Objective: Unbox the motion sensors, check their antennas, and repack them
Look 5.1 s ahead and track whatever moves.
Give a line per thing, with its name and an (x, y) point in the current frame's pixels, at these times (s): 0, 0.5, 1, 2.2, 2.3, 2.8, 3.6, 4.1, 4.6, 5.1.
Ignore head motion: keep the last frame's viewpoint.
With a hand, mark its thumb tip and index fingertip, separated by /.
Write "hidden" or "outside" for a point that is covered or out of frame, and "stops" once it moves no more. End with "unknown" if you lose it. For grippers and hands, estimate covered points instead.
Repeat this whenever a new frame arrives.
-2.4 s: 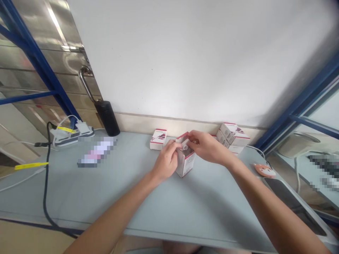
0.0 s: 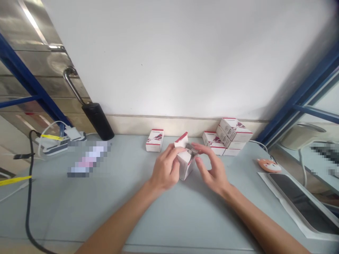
white and red sensor box: (185, 162) (192, 160) (191, 163) (189, 160) (188, 160) (183, 149) (167, 137) (168, 140) stops
left hand: (175, 158)/(186, 153) (198, 174)/(193, 153) (188, 166)/(190, 158) (185, 163)/(191, 156) (184, 161)/(190, 156) (165, 142)/(166, 142) (157, 145)/(160, 139) (157, 148)/(163, 141) (191, 168)/(201, 166) (246, 240)/(256, 240)
right hand: (196, 159)/(193, 149) (191, 164)/(204, 138) (201, 157)/(198, 151) (200, 157)/(198, 157) (199, 158)/(196, 156) (188, 162)/(193, 148) (165, 148)/(161, 147) (184, 156)/(175, 152) (194, 150)/(187, 143) (186, 144)/(181, 142)

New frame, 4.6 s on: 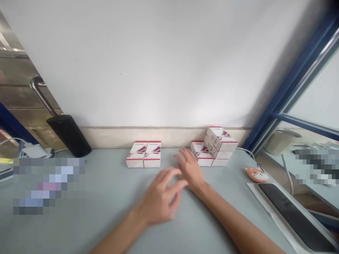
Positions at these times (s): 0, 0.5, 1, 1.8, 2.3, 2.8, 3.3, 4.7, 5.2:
white and red sensor box: (221, 138) (221, 138) (221, 138) (221, 138) (221, 138) (221, 138) (221, 138) (190, 155) (178, 174)
left hand: (176, 188)/(186, 184) outside (208, 244)/(222, 236) (208, 237)/(227, 236) (211, 244)/(230, 245) (214, 246)/(225, 241) (213, 246)/outside (164, 183)/(158, 163) (157, 170)/(160, 166)
right hand: (182, 163)/(175, 156) (173, 157)/(169, 154) (174, 157)/(169, 156) (174, 157)/(169, 156) (171, 157)/(170, 157) (169, 158)/(170, 156) (172, 157)/(170, 157) (208, 151)/(197, 156) (190, 163)/(182, 172)

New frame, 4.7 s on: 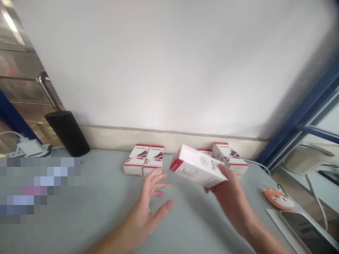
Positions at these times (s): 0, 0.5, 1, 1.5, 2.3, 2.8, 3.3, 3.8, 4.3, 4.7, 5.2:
white and red sensor box: (198, 167) (180, 192) (175, 190) (174, 193) (177, 223) (174, 214) (168, 207) (166, 216) (173, 221) (173, 220) (170, 215)
white motion sensor: hidden hidden hidden hidden hidden hidden hidden hidden (174, 214) (174, 212) (172, 206)
small white mounting bracket: hidden hidden hidden hidden hidden (173, 225) (171, 198) (171, 215) (208, 188) (213, 166) (207, 165)
small packet of screws: hidden hidden hidden hidden hidden (189, 214) (188, 213) (188, 212) (187, 211) (186, 207) (183, 195)
left hand: (165, 200)/(160, 173) (158, 185)/(161, 178) (141, 177)/(147, 177) (152, 189)/(156, 187) (173, 237)/(180, 220) (176, 237)/(171, 184) (167, 201)/(168, 177) (174, 221)/(178, 190) (187, 246)/(176, 203) (185, 238)/(176, 203) (181, 222)/(177, 197)
right hand: (221, 165)/(206, 169) (197, 178)/(187, 187) (197, 180)/(182, 185) (199, 183)/(180, 194) (201, 236)/(184, 230) (204, 222)/(202, 212) (198, 211)/(189, 191) (197, 223)/(183, 196) (213, 193)/(215, 192) (217, 170)/(217, 168) (199, 208)/(181, 206)

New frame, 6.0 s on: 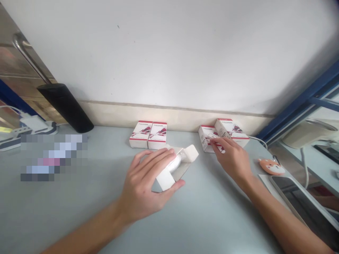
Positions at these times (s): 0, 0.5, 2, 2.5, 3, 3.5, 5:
white and red sensor box: (174, 169) (177, 174) (189, 167) (165, 152) (184, 149) (187, 147) (187, 147)
white motion sensor: (174, 164) (179, 170) (207, 174) (223, 151) (236, 136) (221, 148) (180, 175)
clear plastic bag: hidden hidden (206, 171) (216, 154) (229, 137) (213, 151) (206, 144)
left hand: (178, 175)/(177, 159) (185, 183)/(183, 164) (174, 171)/(186, 160) (162, 157)/(158, 137) (183, 140)/(181, 136) (205, 167)/(202, 152) (180, 168)/(193, 169)
right hand: (215, 144)/(212, 142) (203, 168)/(195, 165) (225, 163)/(230, 168) (261, 135)/(246, 135) (260, 130)/(257, 140) unknown

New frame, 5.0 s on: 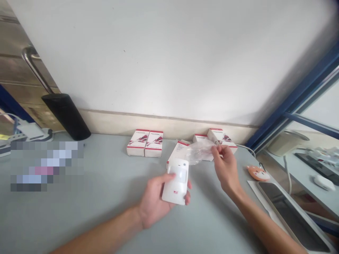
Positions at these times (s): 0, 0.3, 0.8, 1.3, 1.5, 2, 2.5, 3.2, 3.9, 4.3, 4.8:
white motion sensor: (175, 181) (168, 167) (173, 174) (182, 187) (183, 188) (183, 189) (178, 187) (178, 187) (172, 176) (150, 148) (166, 162)
clear plastic bag: (199, 152) (194, 140) (190, 143) (190, 143) (190, 143) (190, 143) (190, 143) (190, 143) (190, 143) (182, 146) (180, 148)
left hand: (175, 175)/(187, 175) (161, 156)/(176, 158) (166, 169)/(182, 168) (175, 179)/(188, 174) (176, 181)/(191, 182) (178, 179)/(191, 186) (175, 178)/(187, 183) (173, 174)/(188, 179) (166, 165)/(185, 175) (145, 147)/(155, 140) (161, 158)/(171, 153)
right hand: (214, 145)/(218, 153) (211, 146)/(212, 148) (203, 159)/(202, 150) (206, 150)/(205, 161) (230, 136)/(227, 144) (247, 131)/(244, 140) (250, 131)/(244, 140) (249, 134)/(242, 139) (195, 171)/(191, 160) (178, 145)/(181, 139) (187, 143)/(185, 144)

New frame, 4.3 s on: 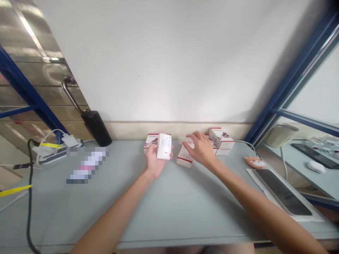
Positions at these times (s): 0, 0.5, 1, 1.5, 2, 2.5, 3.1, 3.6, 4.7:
white motion sensor: (164, 146) (177, 155) (176, 154) (177, 154) (179, 155) (175, 153) (174, 151) (183, 146) (185, 147)
clear plastic bag: (188, 143) (187, 145) (187, 149) (184, 145) (182, 140) (185, 136) (179, 136) (185, 133) (186, 144)
left hand: (161, 145)/(168, 139) (173, 152)/(181, 148) (172, 151)/(177, 142) (173, 152)/(181, 152) (176, 155)/(178, 147) (173, 152)/(173, 144) (172, 146)/(174, 145) (179, 147)/(182, 143) (186, 159)/(179, 147)
right hand: (185, 142)/(187, 138) (192, 140)/(191, 141) (191, 146)/(187, 144) (193, 148)/(188, 141) (190, 145)/(189, 146) (186, 152)/(180, 148) (185, 146)/(185, 144) (187, 144)/(187, 143) (187, 159)/(184, 152)

